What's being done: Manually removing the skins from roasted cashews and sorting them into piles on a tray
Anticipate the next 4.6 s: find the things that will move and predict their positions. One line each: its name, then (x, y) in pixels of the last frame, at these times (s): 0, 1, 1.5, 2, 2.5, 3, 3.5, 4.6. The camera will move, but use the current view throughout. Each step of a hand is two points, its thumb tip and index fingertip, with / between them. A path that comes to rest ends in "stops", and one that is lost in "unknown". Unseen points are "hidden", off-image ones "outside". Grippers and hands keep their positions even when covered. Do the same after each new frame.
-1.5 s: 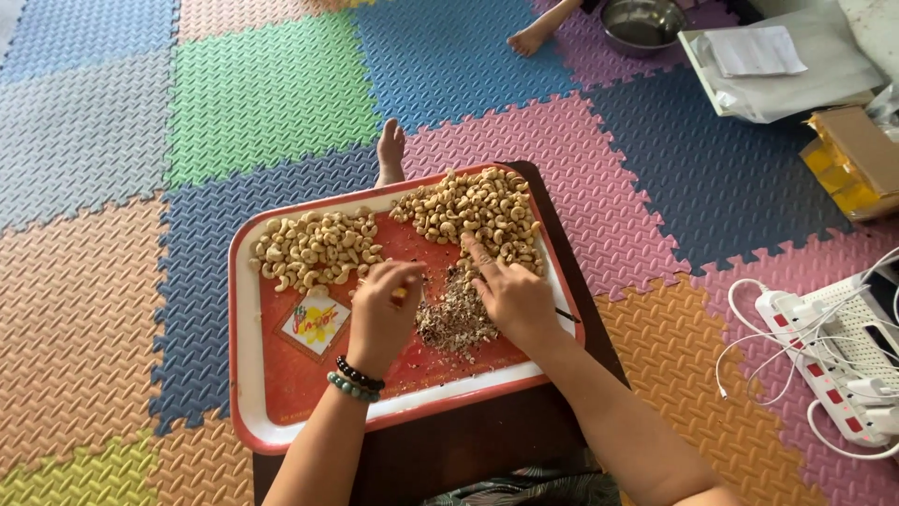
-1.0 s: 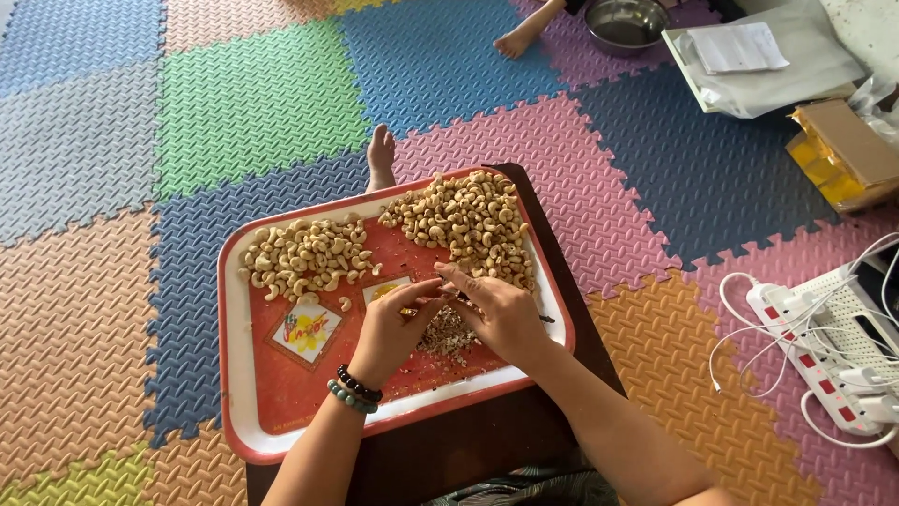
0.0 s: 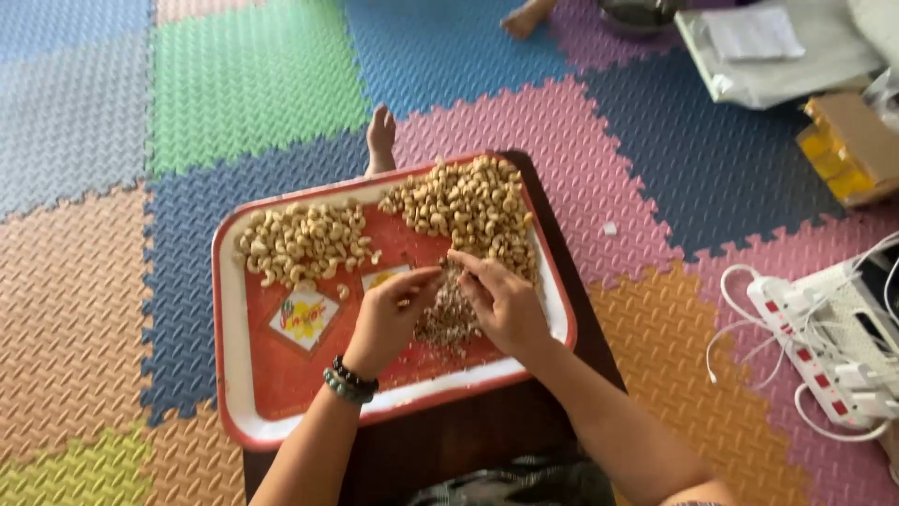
small black-handled peeling knife: (521, 308) (474, 297) (476, 293) (474, 286) (478, 289) (473, 297) stops
roasted cashew: (448, 271) (433, 278) (435, 277) (434, 271) (435, 269) (427, 276) (432, 281) (435, 281)
right hand: (460, 282)/(455, 255) (442, 289)/(431, 268) (441, 282)/(435, 275) (443, 278)/(431, 260) (444, 279)/(434, 266) (439, 288)/(432, 272) stops

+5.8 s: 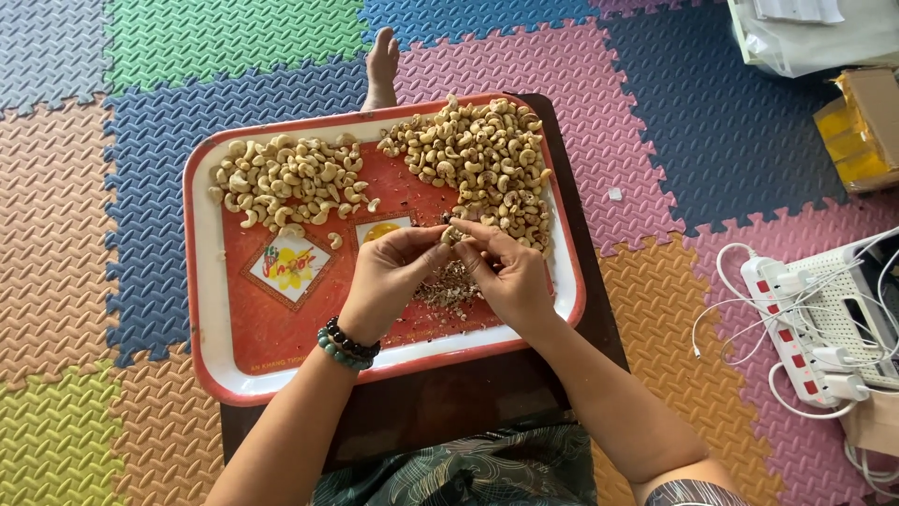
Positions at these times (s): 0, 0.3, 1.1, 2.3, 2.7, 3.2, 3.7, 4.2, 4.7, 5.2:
small black-handled peeling knife: (492, 261) (492, 263) (557, 292) (500, 262) (496, 266) stops
left hand: (449, 247)/(446, 232) (454, 251)/(448, 232) (445, 252)/(443, 239) (445, 251)/(441, 238) (448, 254)/(444, 239) (437, 242)/(440, 219) (438, 248)/(434, 221) (437, 249)/(436, 222) (440, 244)/(439, 230) (431, 236)/(435, 226)

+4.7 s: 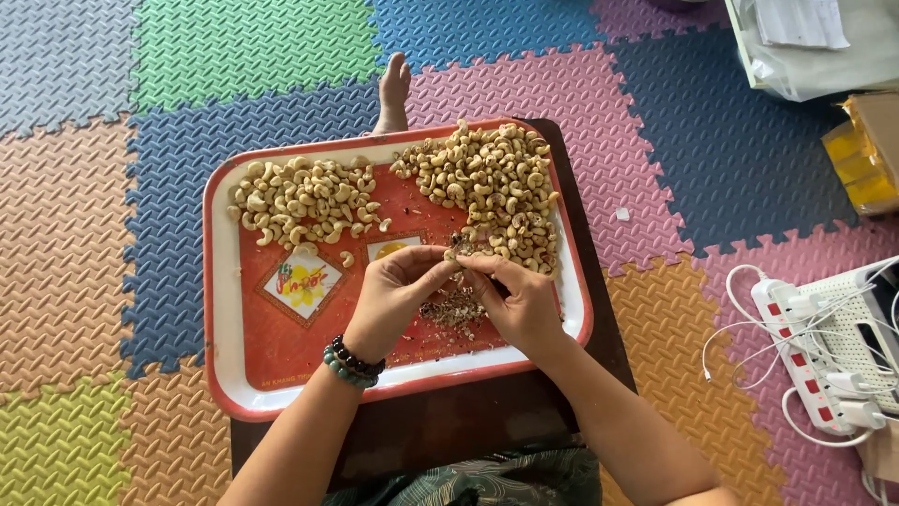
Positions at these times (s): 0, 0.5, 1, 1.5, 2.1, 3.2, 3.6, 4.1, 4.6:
small black-handled peeling knife: (499, 285) (498, 286) (499, 288) (562, 319) (500, 291) (502, 286) (559, 317) (503, 279) (501, 285)
right hand: (462, 272)/(455, 259) (464, 276)/(458, 257) (459, 276)/(452, 263) (464, 273)/(453, 269) (460, 281)/(453, 257) (468, 272)/(460, 246) (462, 276)/(451, 256) (469, 264)/(464, 239) (464, 266)/(455, 253)

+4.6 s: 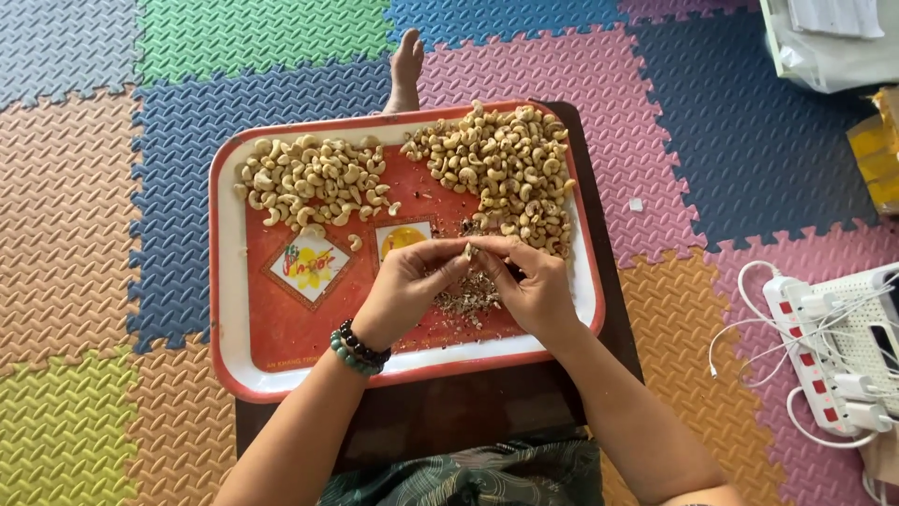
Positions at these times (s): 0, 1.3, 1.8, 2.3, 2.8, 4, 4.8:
small black-handled peeling knife: (514, 270) (577, 298) (515, 265) (513, 269) (511, 274) (573, 302) (510, 272)
roasted cashew: (471, 252) (466, 243) (460, 230) (462, 235) (459, 240) stops
left hand: (464, 263)/(470, 245) (459, 252)/(463, 239) (447, 241)/(459, 224) (450, 245)/(459, 222) (457, 250)/(457, 223) (458, 245)/(458, 230) (463, 258)/(462, 231)
right hand: (476, 249)/(467, 236) (473, 255)/(462, 239) (484, 251)/(477, 214) (480, 253)/(469, 230) (474, 257)/(466, 238) stops

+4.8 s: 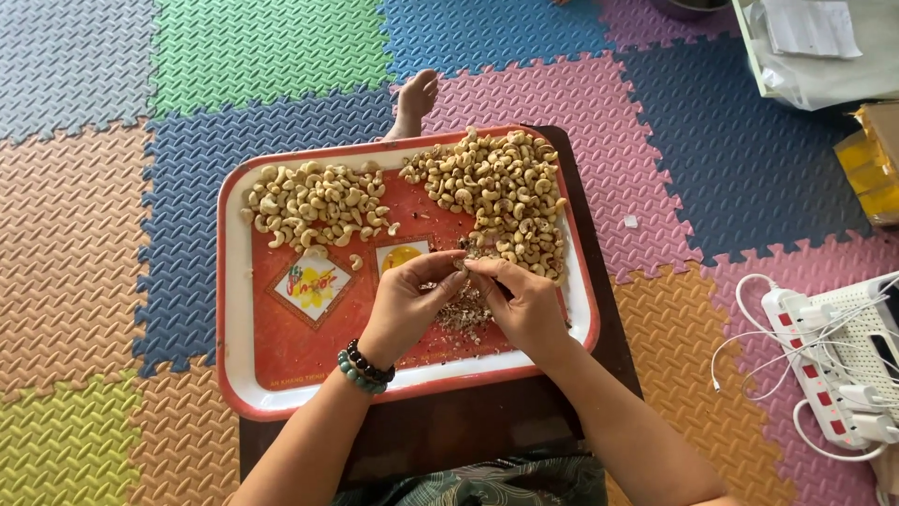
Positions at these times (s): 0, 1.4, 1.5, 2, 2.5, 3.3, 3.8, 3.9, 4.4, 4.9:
small black-handled peeling knife: (506, 291) (506, 290) (508, 288) (565, 323) (566, 321) (505, 289) (570, 318) (509, 290) stops
left hand: (460, 277)/(459, 251) (462, 281)/(462, 254) (461, 279)/(463, 253) (458, 279)/(460, 258) (464, 279)/(463, 261) (457, 276)/(460, 255) (454, 285)/(463, 267) (455, 286)/(464, 267) (442, 271)/(463, 255) (440, 265)/(459, 251)
right hand: (469, 276)/(461, 265) (469, 271)/(461, 265) (466, 273)/(464, 264) (467, 279)/(459, 263) (466, 277)/(460, 270) (466, 276)/(458, 254) (469, 279)/(458, 268) (470, 276)/(462, 264) (472, 276)/(465, 257) (482, 273)/(476, 246)

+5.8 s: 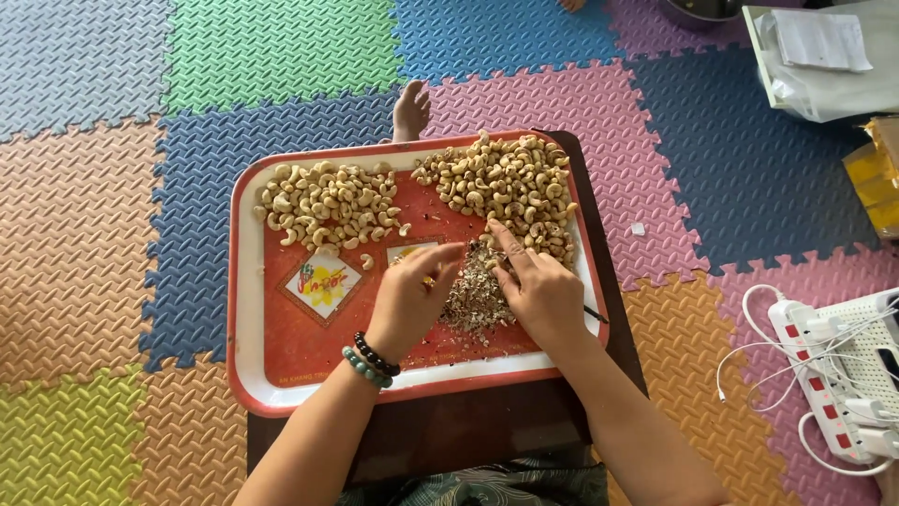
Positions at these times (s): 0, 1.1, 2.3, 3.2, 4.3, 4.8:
small black-handled peeling knife: (591, 312) (516, 290) (517, 291) (519, 297) (517, 297) (581, 325)
roasted cashew: (490, 231) (473, 262) (473, 266) (477, 274) (472, 275) (468, 275)
left hand: (456, 263)/(463, 241) (465, 275)/(467, 251) (463, 279)/(468, 255) (467, 287)/(471, 266) (475, 288)/(469, 262) (475, 290)/(472, 268)
right hand: (498, 268)/(498, 221) (480, 276)/(474, 250) (482, 278)/(475, 256) (480, 289)/(474, 262) (475, 291)/(475, 263) (480, 283)/(469, 269)

